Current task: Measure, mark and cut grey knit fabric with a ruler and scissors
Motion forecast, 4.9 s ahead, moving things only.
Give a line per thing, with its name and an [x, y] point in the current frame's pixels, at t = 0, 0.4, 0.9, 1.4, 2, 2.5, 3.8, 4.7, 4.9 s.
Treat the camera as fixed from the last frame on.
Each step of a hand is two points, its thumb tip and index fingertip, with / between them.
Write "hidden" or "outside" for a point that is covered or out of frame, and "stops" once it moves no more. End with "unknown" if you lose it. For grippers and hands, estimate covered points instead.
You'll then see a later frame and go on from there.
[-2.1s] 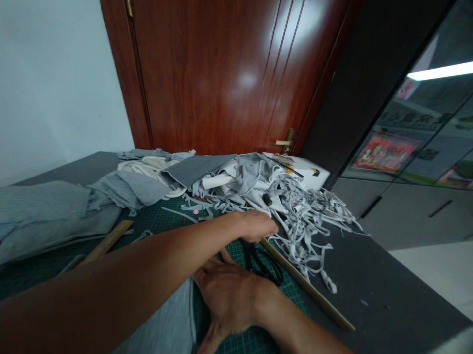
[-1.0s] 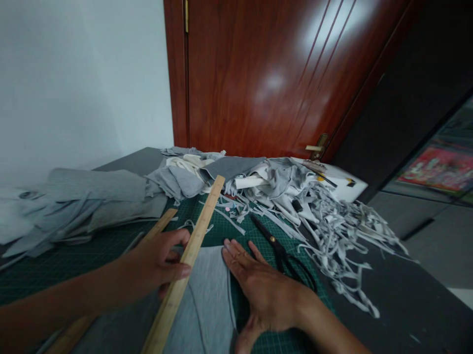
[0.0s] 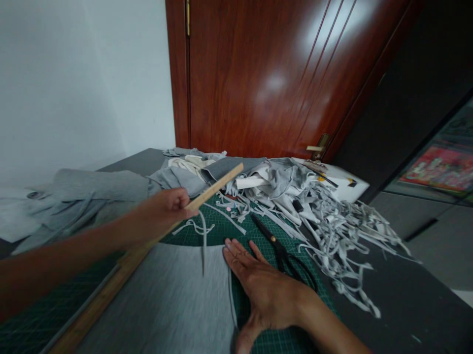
wooden ruler: [185, 213] [194, 230] [201, 276] [205, 283] [204, 282] [201, 279] [213, 281] stops
thin grey fabric strip: [202, 228] [199, 226] [194, 224] stops
left hand: [200, 214]/[182, 213] [210, 219]/[194, 227] [206, 271]/[194, 289] [198, 312]/[198, 300] [190, 312]/[211, 262] [181, 314]/[203, 264] [196, 332]/[225, 276] [210, 342]/[227, 277] [211, 344]/[226, 276]
right hand: outside/[223, 248] [224, 347]/[223, 247] outside/[222, 247] outside/[223, 251] outside/[223, 250] outside/[219, 251] outside/[224, 253] outside/[222, 253] outside/[222, 253]

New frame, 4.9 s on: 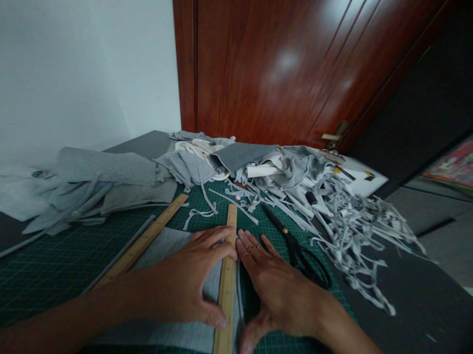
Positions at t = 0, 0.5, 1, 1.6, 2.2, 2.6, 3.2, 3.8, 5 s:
left hand: [225, 331]/[237, 264] [222, 331]/[239, 247] [211, 322]/[233, 246] [216, 323]/[236, 250] [215, 327]/[239, 269] [216, 331]/[242, 265] stops
right hand: outside/[233, 241] outside/[235, 239] [236, 352]/[234, 239] outside/[236, 240] outside/[236, 239] outside/[235, 240] outside/[235, 241] [237, 339]/[231, 240] [240, 208]/[242, 213]

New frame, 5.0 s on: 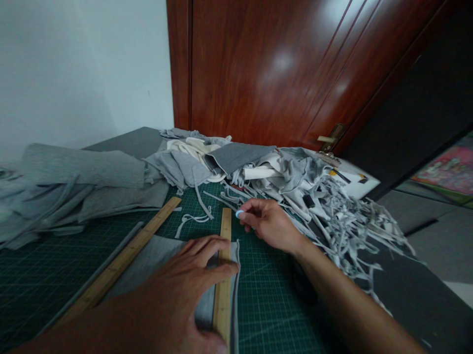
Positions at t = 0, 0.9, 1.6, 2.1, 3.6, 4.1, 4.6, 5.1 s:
blue tailor's chalk: [239, 213] [233, 245] [235, 245] [234, 244] outside [231, 307] [237, 276] [238, 263]
left hand: outside/[239, 275] outside/[244, 277] outside/[247, 282] outside/[245, 280] outside/[237, 279] outside/[237, 275] outside/[239, 264] outside/[240, 255]
right hand: [238, 214]/[240, 219] [236, 247]/[235, 244] [239, 244]/[236, 242] [238, 241]/[237, 241] outside [238, 314]/[235, 317] [232, 276]/[239, 276] [235, 265]/[236, 270]

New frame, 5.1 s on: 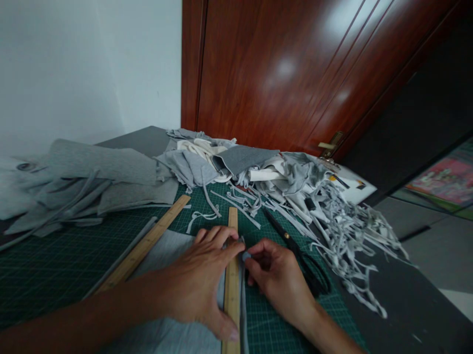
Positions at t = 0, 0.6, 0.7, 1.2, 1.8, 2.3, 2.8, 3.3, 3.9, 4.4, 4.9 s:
blue tailor's chalk: [246, 257] [242, 255] [241, 255] [240, 254] [240, 256] [241, 276] [243, 311] [243, 346] [244, 337] [244, 329] [246, 326]
right hand: [244, 258]/[244, 264] [245, 258]/[237, 264] [245, 259]/[235, 265] [245, 259]/[231, 265] [244, 257]/[236, 265] [246, 278]/[242, 292] [250, 319]/[246, 331] outside outside [242, 350]/[241, 332] [258, 342]/[244, 337]

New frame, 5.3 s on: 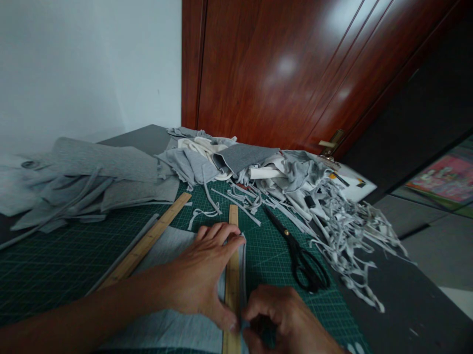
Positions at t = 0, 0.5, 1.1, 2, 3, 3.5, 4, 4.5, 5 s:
wooden ruler: [232, 273] [232, 276] [235, 279] [252, 284] [346, 257] stops
wooden ruler: [145, 243] [145, 243] [145, 243] [136, 252] [154, 248] [159, 241] [150, 249] [167, 232] [217, 192]
grey knit fabric piece: [177, 278] [177, 278] [177, 278] [177, 278] [186, 290] [190, 290] [180, 285] [177, 276] [157, 290]
blue tailor's chalk: [245, 324] [256, 268] [265, 227] [269, 230] stops
left hand: [232, 331]/[248, 247] [233, 329]/[248, 245] [238, 332]/[250, 241] [169, 243]/[179, 229] [175, 245]/[193, 242] [195, 235]/[208, 239] [202, 272]/[221, 262] [202, 350]/[236, 299] [179, 271]/[196, 249]
right hand: [254, 337]/[246, 339] outside [265, 232]/[258, 226] [258, 271]/[249, 252] [246, 285]/[243, 293] [251, 309]/[249, 320] [228, 332]/[233, 328] [223, 226]/[222, 221] [243, 212]/[243, 201]

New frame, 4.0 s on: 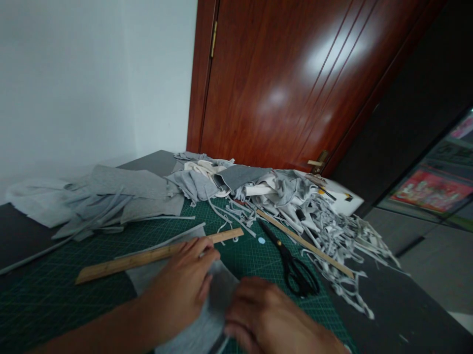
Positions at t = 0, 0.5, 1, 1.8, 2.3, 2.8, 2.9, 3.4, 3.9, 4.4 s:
wooden ruler: [163, 253] [174, 241] [217, 207] [283, 156] [265, 202] [241, 260] [232, 264] [200, 291] [203, 279] [207, 276]
grey knit fabric piece: [185, 285] [183, 278] [166, 289] [166, 283] [169, 276] [185, 280] [189, 281] [189, 281] [192, 279] [198, 277]
left hand: [204, 274]/[220, 267] [203, 345]/[232, 297] [185, 272]/[199, 255] [185, 283]/[218, 285] [209, 266]/[225, 259] unknown
right hand: [225, 324]/[230, 322] [223, 237]/[221, 233] [240, 225]/[240, 215] [276, 191]/[273, 190] unknown

